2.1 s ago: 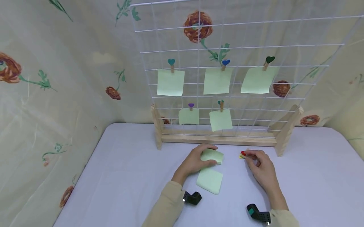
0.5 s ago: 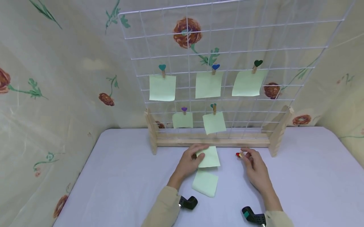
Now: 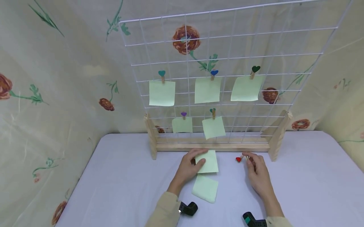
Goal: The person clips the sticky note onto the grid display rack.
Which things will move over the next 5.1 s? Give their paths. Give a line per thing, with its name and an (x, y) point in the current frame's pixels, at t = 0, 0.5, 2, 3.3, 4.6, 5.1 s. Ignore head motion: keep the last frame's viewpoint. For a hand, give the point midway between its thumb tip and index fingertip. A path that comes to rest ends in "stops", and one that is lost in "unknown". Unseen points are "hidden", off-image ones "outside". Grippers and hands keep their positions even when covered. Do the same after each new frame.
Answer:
light green sticky note: (206, 162) (208, 160) (229, 147) (230, 132) (232, 125) (232, 125)
yellow heart wooden clip: (248, 158) (244, 160) (244, 159) (242, 159) (250, 138) (249, 131)
left hand: (212, 152) (213, 150) (227, 144) (228, 134) stops
right hand: (248, 155) (247, 156) (246, 155) (246, 154) (255, 135) (255, 129)

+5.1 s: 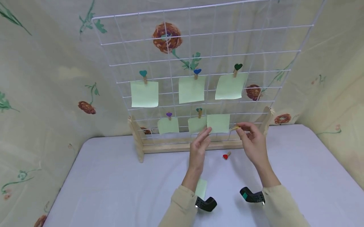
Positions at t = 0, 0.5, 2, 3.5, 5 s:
yellow heart wooden clip: (235, 128) (236, 122) (230, 115) (224, 114) (223, 113)
right hand: (241, 126) (241, 120) (236, 114) (229, 113) (228, 110)

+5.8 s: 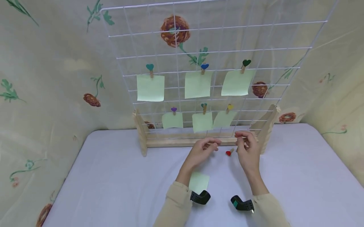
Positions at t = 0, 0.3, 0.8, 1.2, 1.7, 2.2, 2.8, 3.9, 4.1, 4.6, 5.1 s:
light green sticky note: (198, 183) (198, 183) (198, 183) (198, 183) (195, 186) (195, 184) (195, 180) (195, 186) (194, 184) (194, 180) (196, 176)
left hand: (223, 141) (218, 144) (211, 152) (208, 155) (212, 172) (212, 173) (211, 169) (212, 177) (212, 176) (211, 171) (210, 165)
right hand: (241, 133) (239, 145) (240, 149) (238, 149) stops

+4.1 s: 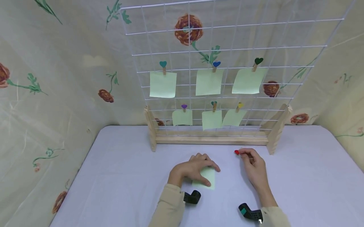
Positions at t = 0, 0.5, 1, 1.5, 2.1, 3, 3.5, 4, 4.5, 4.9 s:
light green sticky note: (204, 178) (204, 174) (206, 170) (209, 160) (211, 156) (212, 154) (212, 154) (213, 154) (217, 154) (219, 151)
left hand: (220, 174) (219, 169) (218, 164) (215, 151) (214, 148) (213, 146) (213, 146) (213, 146) (217, 146) (218, 145)

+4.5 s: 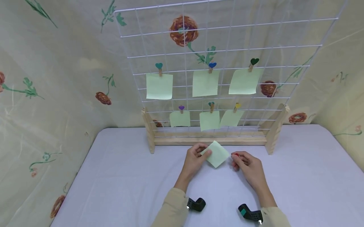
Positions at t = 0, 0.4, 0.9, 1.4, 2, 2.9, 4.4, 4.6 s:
light green sticky note: (216, 154) (218, 151) (226, 148) (232, 145) (236, 141) (245, 135) (252, 127) (251, 126)
red heart wooden clip: (235, 154) (237, 155) (243, 148) (253, 147) (262, 143) (265, 131) (267, 118) (266, 117)
left hand: (215, 147) (216, 145) (223, 143) (227, 141) (232, 139) (240, 134) (247, 126) (246, 125)
right hand: (236, 152) (239, 151) (248, 146) (256, 143) (262, 140) (267, 129) (271, 117) (273, 118)

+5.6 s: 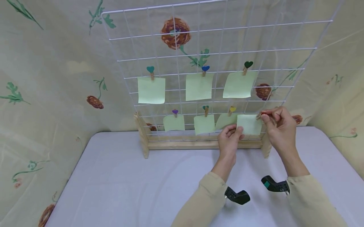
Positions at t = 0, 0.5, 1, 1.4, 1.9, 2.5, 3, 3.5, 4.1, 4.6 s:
right hand: (269, 118) (266, 117) (266, 117) (266, 116) (265, 117) (264, 117) (263, 118) (262, 119) (259, 116) (259, 114)

